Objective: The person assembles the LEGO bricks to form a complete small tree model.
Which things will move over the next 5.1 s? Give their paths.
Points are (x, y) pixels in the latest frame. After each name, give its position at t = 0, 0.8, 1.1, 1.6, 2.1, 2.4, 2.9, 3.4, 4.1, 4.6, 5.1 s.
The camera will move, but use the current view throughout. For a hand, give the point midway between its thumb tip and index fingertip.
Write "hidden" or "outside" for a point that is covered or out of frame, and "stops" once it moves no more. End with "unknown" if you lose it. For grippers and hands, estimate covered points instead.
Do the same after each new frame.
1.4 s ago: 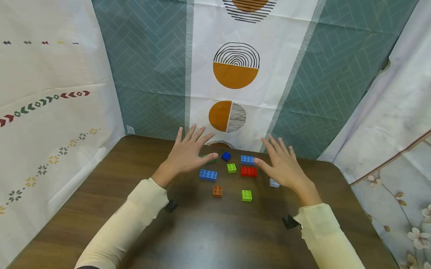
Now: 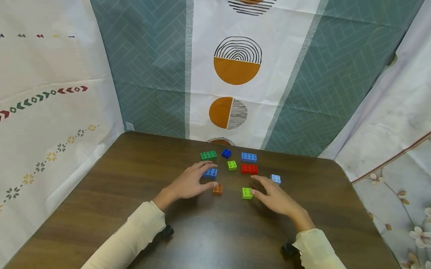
small orange square brick: (218, 189) (218, 189) (218, 189) (219, 190) (221, 191) (221, 192) (223, 196) stops
small lime green square brick: (247, 193) (247, 193) (247, 192) (246, 190) (235, 188) (229, 187) (225, 189) stops
left hand: (215, 175) (214, 189) (213, 190) (214, 190) (217, 192) (217, 192) (219, 192) stops
right hand: (249, 184) (248, 193) (248, 193) (247, 191) (237, 188) (231, 187) (225, 189) stops

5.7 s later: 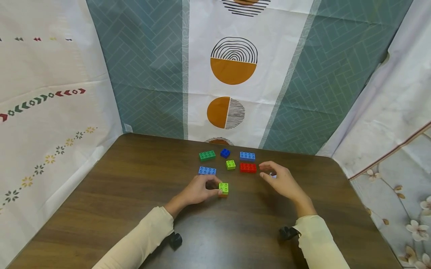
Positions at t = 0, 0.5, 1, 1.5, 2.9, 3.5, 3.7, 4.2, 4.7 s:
small pale blue square brick: (274, 176) (274, 176) (273, 178) (270, 177) (226, 184) stops
right hand: (258, 171) (277, 171) (275, 178) (272, 177) (226, 184) stops

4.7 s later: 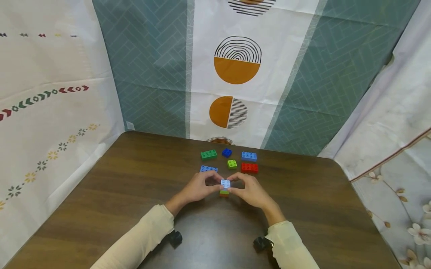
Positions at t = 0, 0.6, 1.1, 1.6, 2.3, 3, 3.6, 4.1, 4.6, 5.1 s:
long blue rectangular brick: (209, 170) (209, 170) (209, 170) (209, 171) (211, 171) (216, 179) stops
left hand: (222, 185) (213, 173) (208, 169) (210, 171) (213, 172) (218, 181) stops
right hand: (225, 185) (225, 186) (225, 186) (225, 186) (225, 186) (225, 185) (225, 185) (225, 185) (235, 174) (250, 165)

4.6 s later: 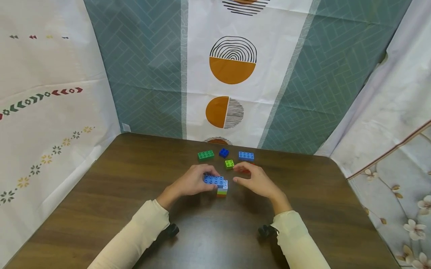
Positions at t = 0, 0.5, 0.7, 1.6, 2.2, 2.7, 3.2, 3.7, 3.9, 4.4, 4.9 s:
long red rectangular brick: (246, 167) (246, 167) (246, 167) (247, 168) (247, 173) (237, 177) (232, 181) stops
right hand: (232, 174) (247, 165) (247, 164) (245, 168) (246, 172) (235, 177) (230, 182) (227, 182) stops

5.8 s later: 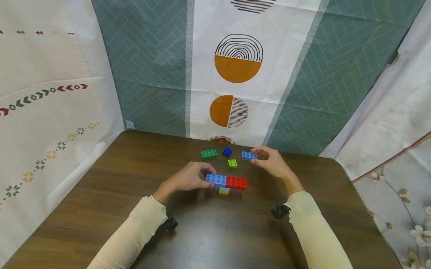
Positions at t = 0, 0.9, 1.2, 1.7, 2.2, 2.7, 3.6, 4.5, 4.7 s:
long blue rectangular brick: (249, 155) (250, 156) (249, 156) (249, 156) (251, 158) (246, 163) (225, 176) stops
right hand: (249, 157) (253, 154) (251, 156) (252, 158) (253, 159) (249, 165) (228, 178) (224, 180) (224, 180)

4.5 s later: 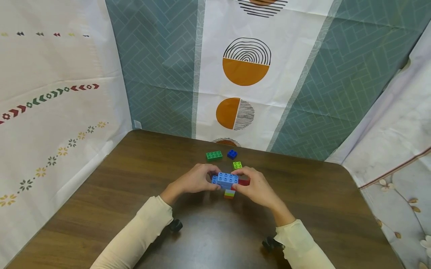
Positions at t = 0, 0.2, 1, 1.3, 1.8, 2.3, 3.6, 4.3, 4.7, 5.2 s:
right hand: (229, 181) (230, 182) (229, 182) (229, 181) (229, 182) (229, 182) (245, 157) (241, 161) (239, 164) (240, 166)

